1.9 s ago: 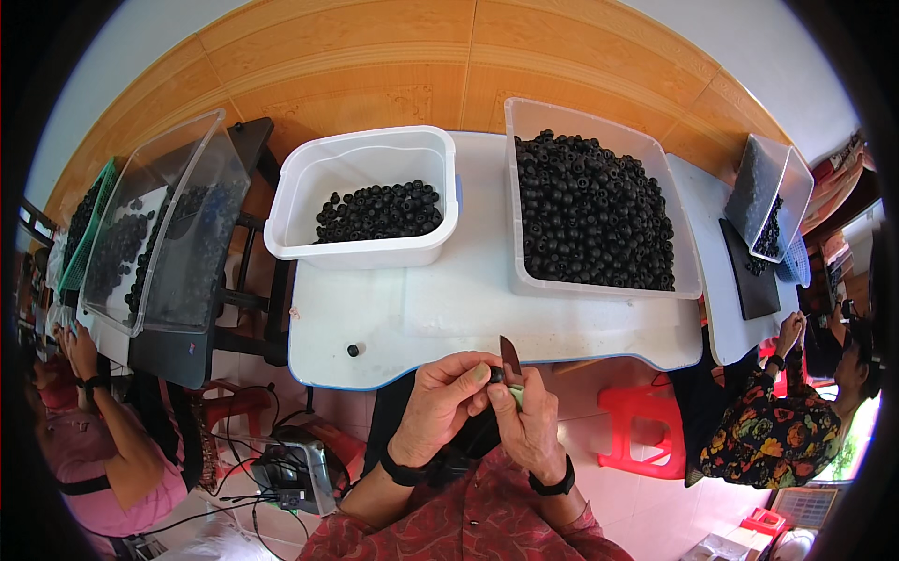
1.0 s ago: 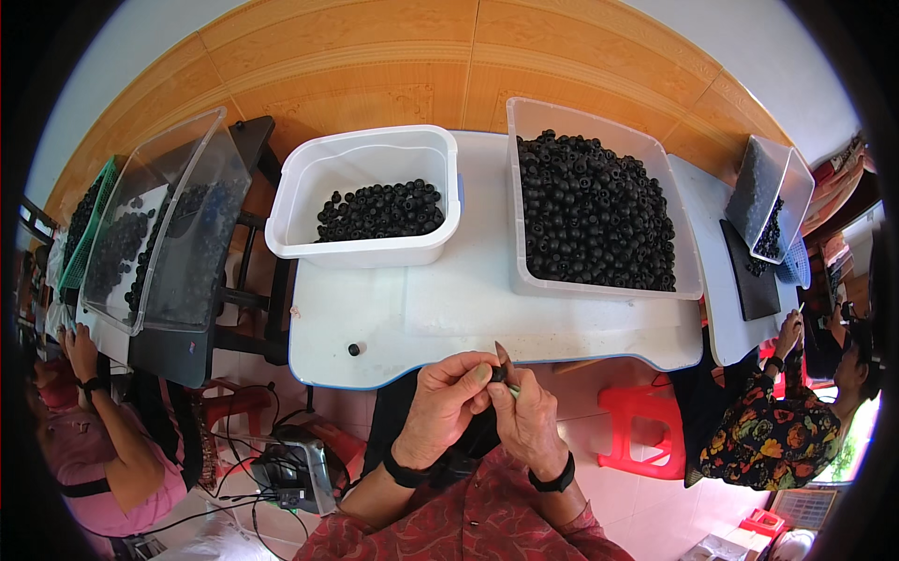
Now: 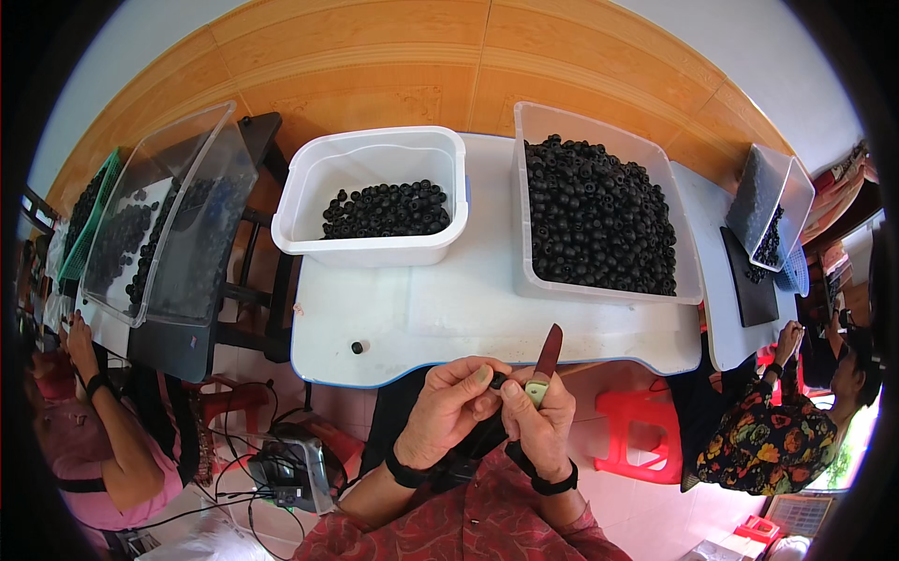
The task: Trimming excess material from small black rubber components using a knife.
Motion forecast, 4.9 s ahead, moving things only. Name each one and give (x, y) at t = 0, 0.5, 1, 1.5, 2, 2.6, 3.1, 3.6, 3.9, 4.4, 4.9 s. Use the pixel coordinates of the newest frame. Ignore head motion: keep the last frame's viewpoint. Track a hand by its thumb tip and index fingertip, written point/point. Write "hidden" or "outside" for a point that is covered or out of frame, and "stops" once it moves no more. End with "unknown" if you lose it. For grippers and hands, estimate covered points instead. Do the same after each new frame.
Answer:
small knife with pale green handle: (539, 379) (539, 376) (530, 380) (510, 387) (506, 388) (524, 374) (480, 315) (472, 313) stops
small black rubber component: (499, 380) (498, 377) (493, 374) (491, 373) (489, 373) (484, 375) (437, 353) (436, 348) (446, 351) (458, 351) (461, 352)
left hand: (480, 368)/(501, 369) (480, 366)/(503, 367) (478, 365)/(499, 363) (474, 364)/(491, 359) (475, 365)/(492, 360) (467, 365)/(488, 362) (423, 351)/(439, 340) (431, 349)/(437, 333) (442, 352)/(446, 337) (448, 353)/(452, 338) (445, 353)/(459, 343)
right hand: (509, 387)/(511, 385) (514, 384)/(511, 382) (504, 386)/(508, 382) (490, 386)/(502, 383) (487, 385)/(500, 386) (497, 382)/(498, 377) (481, 332)/(490, 308) (450, 363)/(452, 341) (452, 366)/(453, 345) (456, 373)/(460, 346) (464, 366)/(472, 343)

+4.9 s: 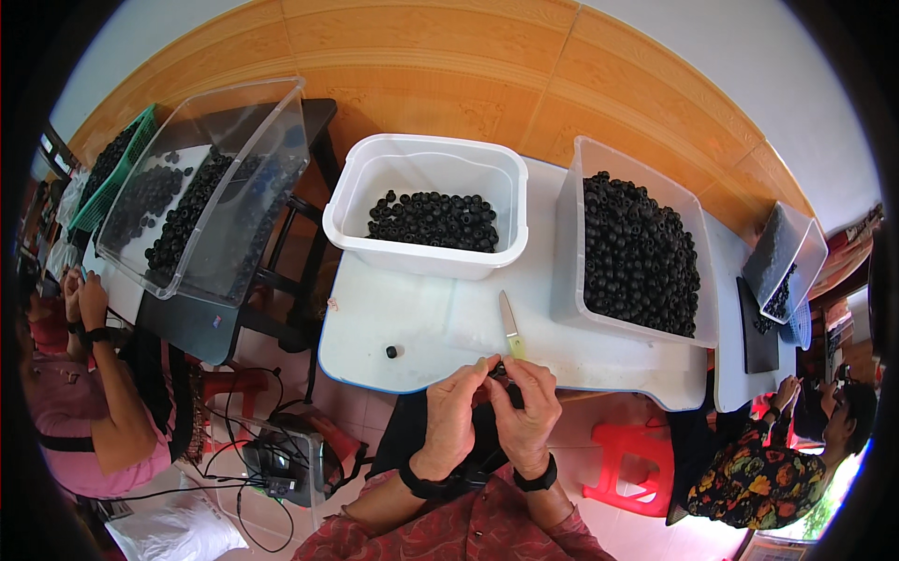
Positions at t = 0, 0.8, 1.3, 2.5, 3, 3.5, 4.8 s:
small black rubber component: (497, 369) (508, 392) stops
left hand: (484, 368)/(496, 360) (505, 415)/(514, 371) (511, 418)/(518, 375) (493, 381)/(501, 378) stops
right hand: (496, 382)/(510, 361) (500, 410)/(515, 381) (506, 407)/(520, 383) (501, 404)/(514, 386) (503, 404)/(511, 398) (504, 399)/(509, 390) (500, 402)/(511, 403)

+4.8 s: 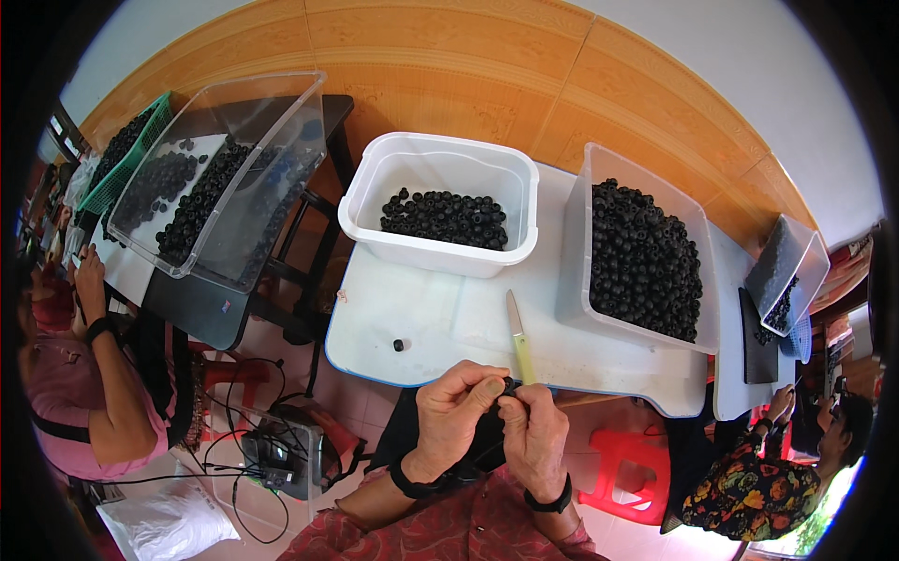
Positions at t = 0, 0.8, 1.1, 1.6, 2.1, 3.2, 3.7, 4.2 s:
left hand: (496, 383)/(501, 372) (503, 389)/(513, 380) (500, 387)/(510, 377) (503, 386)/(506, 359) (525, 439)/(531, 364) (499, 376)/(512, 361) stops
right hand: (505, 397)/(516, 398) (513, 403)/(506, 414) (506, 402)/(523, 374) (508, 405)/(519, 376) (509, 408)/(523, 383) (503, 401)/(515, 370) (499, 397)/(517, 376) (504, 391)/(515, 387)

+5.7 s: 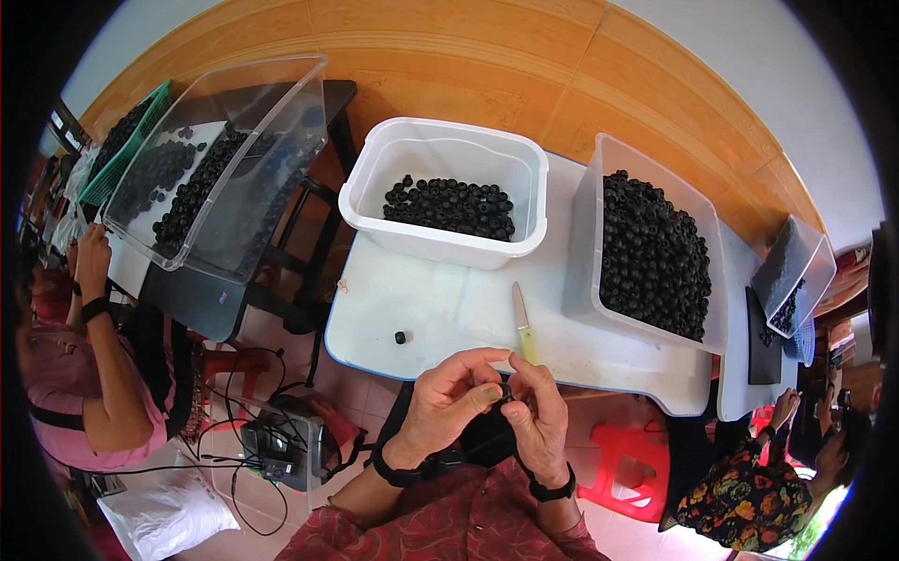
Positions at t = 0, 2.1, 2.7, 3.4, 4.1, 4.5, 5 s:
small black rubber component: (504, 391) (533, 400) (523, 394) (510, 388) (515, 395) (518, 392) (516, 409)
left hand: (499, 389)/(505, 356) (528, 425)/(540, 370) (516, 400)/(521, 361) (508, 391)/(515, 370) (505, 382)/(513, 373) (512, 400)/(518, 367) (513, 444)/(537, 377)
right hand: (506, 407)/(513, 370) (543, 416)/(531, 382) (510, 414)/(523, 376) (500, 410)/(515, 375) (504, 409)/(520, 380) (508, 408)/(524, 379) (502, 422)/(518, 394)

